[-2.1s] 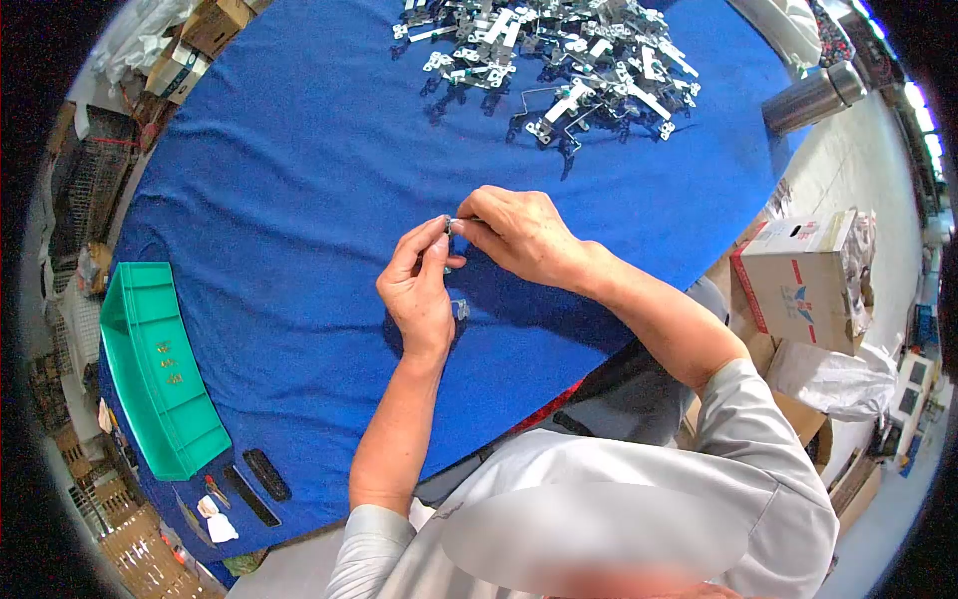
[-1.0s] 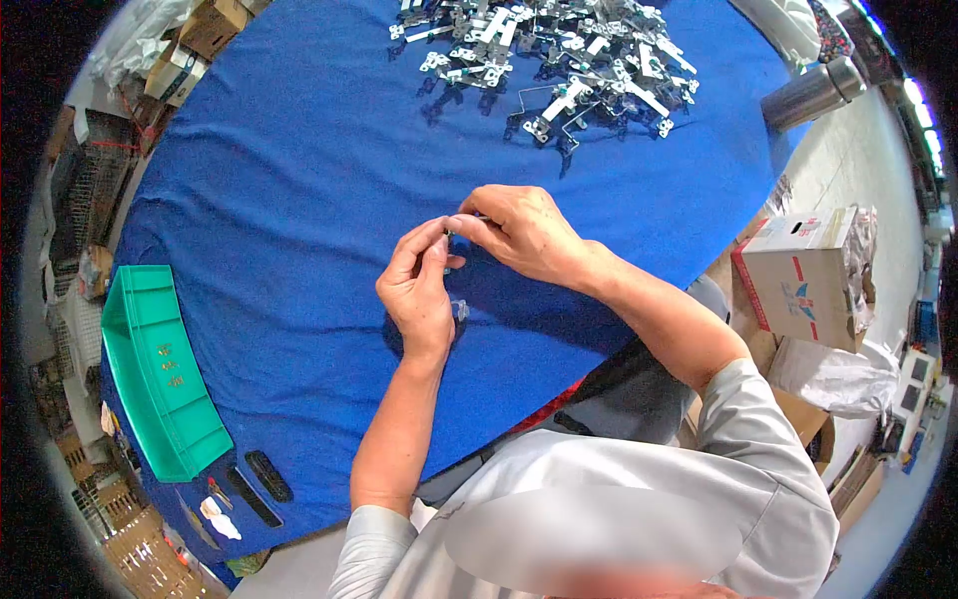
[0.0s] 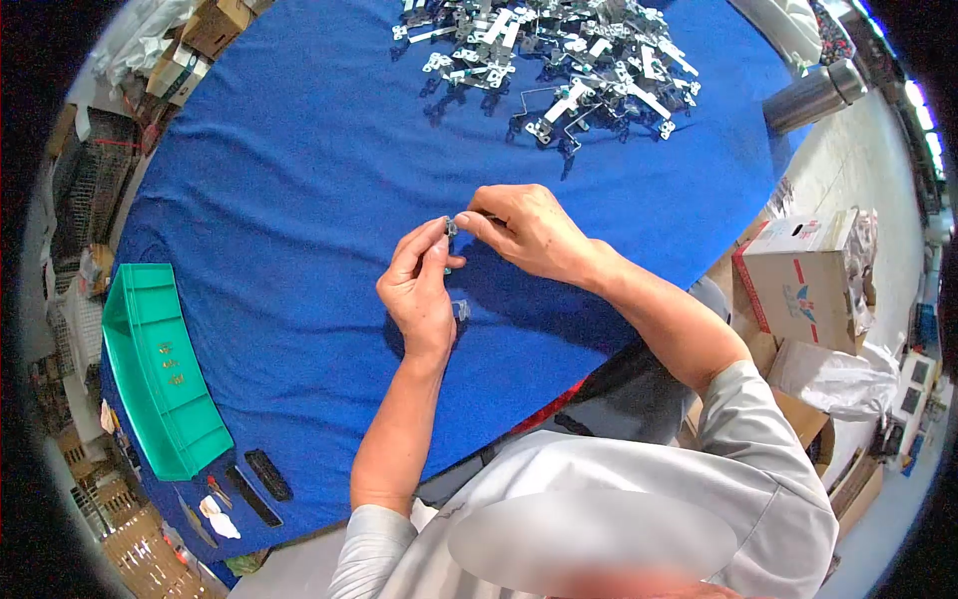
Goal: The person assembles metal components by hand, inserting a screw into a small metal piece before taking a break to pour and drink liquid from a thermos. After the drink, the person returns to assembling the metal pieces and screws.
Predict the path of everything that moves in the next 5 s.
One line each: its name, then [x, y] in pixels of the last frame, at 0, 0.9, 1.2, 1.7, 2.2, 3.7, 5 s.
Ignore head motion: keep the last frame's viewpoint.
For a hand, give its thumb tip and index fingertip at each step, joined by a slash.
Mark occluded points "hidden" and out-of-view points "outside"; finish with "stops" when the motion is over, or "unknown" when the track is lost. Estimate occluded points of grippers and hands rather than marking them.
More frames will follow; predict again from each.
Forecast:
silver metal hinge bracket: [452, 229] [451, 227] [453, 274] [426, 229] [430, 223] [443, 223] [442, 224]
thin metal screwdriver tool: [479, 214] [469, 200] [461, 218] [461, 211] [460, 204] [470, 215] [472, 215]
left hand: [441, 240]/[441, 220] [442, 238]/[432, 214] [445, 237]/[411, 202] [379, 235]/[387, 204] [421, 230]/[423, 208] [441, 236]/[434, 215] [440, 236]/[435, 216]
right hand: [464, 225]/[482, 217] [471, 212]/[479, 200] [457, 234]/[463, 222] [462, 211]/[490, 221] [470, 214]/[466, 200] [466, 226]/[471, 212] [463, 226]/[481, 219]

